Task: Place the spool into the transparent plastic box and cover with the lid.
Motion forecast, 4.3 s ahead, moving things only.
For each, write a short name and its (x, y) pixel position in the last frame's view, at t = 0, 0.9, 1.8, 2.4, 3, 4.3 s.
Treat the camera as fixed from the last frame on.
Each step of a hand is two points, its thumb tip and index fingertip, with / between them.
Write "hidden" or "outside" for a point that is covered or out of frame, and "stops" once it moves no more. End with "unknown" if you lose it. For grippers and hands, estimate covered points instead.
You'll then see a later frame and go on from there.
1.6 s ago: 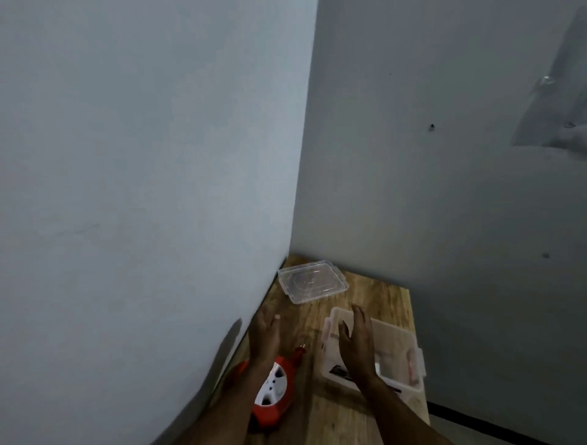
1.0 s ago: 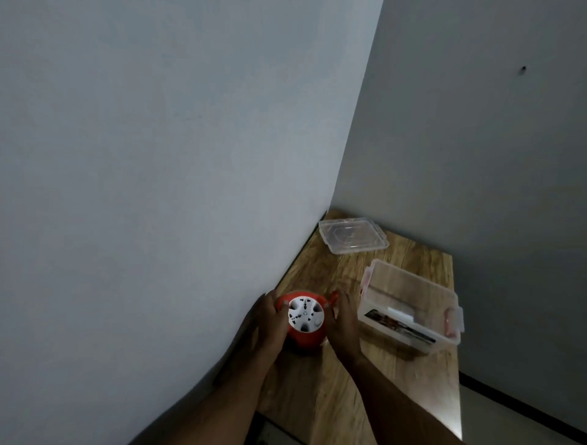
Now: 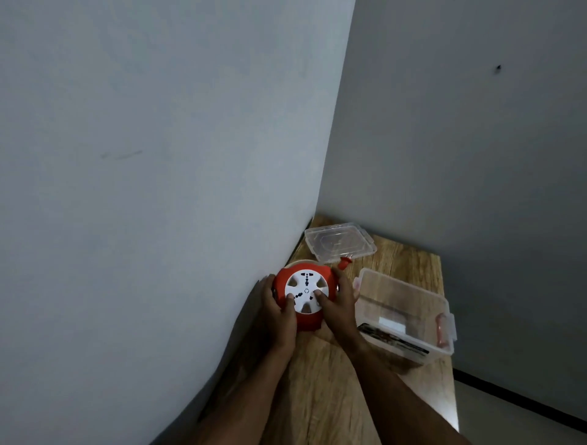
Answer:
red and white extension cord spool: (306, 292) (396, 310) (390, 313) stops
transparent plastic lid: (340, 242) (340, 242) (340, 242) (340, 242) (338, 240) (371, 233)
left hand: (292, 290)/(272, 276) (380, 299)/(378, 279) (386, 294)/(373, 275) (355, 240)/(344, 227) (322, 231)/(312, 232) (355, 217)/(343, 210)
right hand: (314, 292)/(330, 268) (400, 314)/(419, 306) (411, 306)/(412, 311) (398, 246)/(409, 241) (369, 221)/(373, 219) (402, 219)/(405, 219)

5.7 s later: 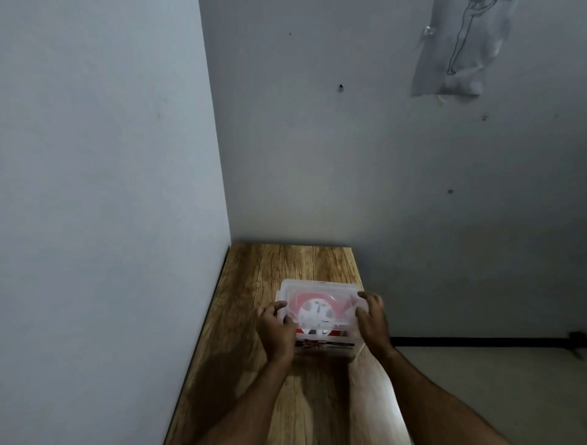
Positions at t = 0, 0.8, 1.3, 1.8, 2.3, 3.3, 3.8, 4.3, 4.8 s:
left hand: (285, 316)/(287, 304) (309, 314)/(299, 290) (321, 322)/(305, 311) (318, 318)/(302, 308) (320, 323)/(303, 307) (319, 325)/(302, 308) (299, 310)/(284, 299) (288, 305)/(285, 313) (282, 306)/(280, 299)
right hand: (358, 307)/(358, 297) (369, 320)/(364, 301) (366, 320)/(361, 316) (364, 313)/(365, 307) (363, 312)/(368, 308) (359, 307)/(357, 308) (325, 310)/(331, 292) (327, 308)/(332, 291) (325, 321)/(331, 317)

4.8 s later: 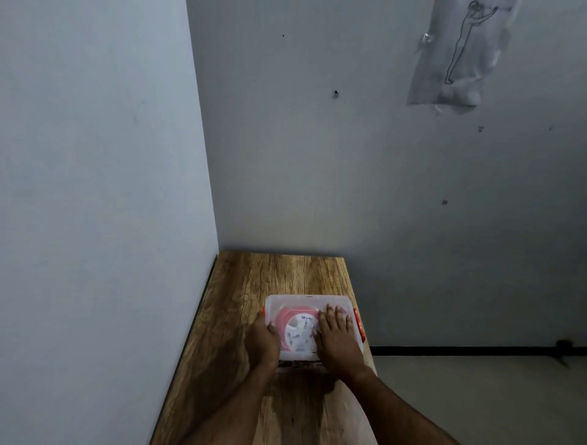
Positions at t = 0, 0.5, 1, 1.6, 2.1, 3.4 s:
red and white extension cord spool: (302, 330) (302, 330) (303, 327) (295, 278) (288, 254) (290, 251)
transparent plastic box with red latches: (310, 335) (308, 335) (309, 333) (301, 287) (292, 262) (292, 254)
transparent plastic lid: (310, 327) (308, 326) (309, 324) (301, 278) (292, 254) (292, 249)
left hand: (270, 324)/(268, 316) (275, 322)/(269, 316) (279, 321)/(273, 323) (273, 276)/(265, 280) (267, 251)/(263, 260) (286, 281)/(276, 260)
right hand: (316, 341)/(323, 336) (333, 321)/(351, 308) (334, 323)/(343, 320) (323, 276)/(332, 277) (310, 251)/(320, 253) (298, 254)/(305, 251)

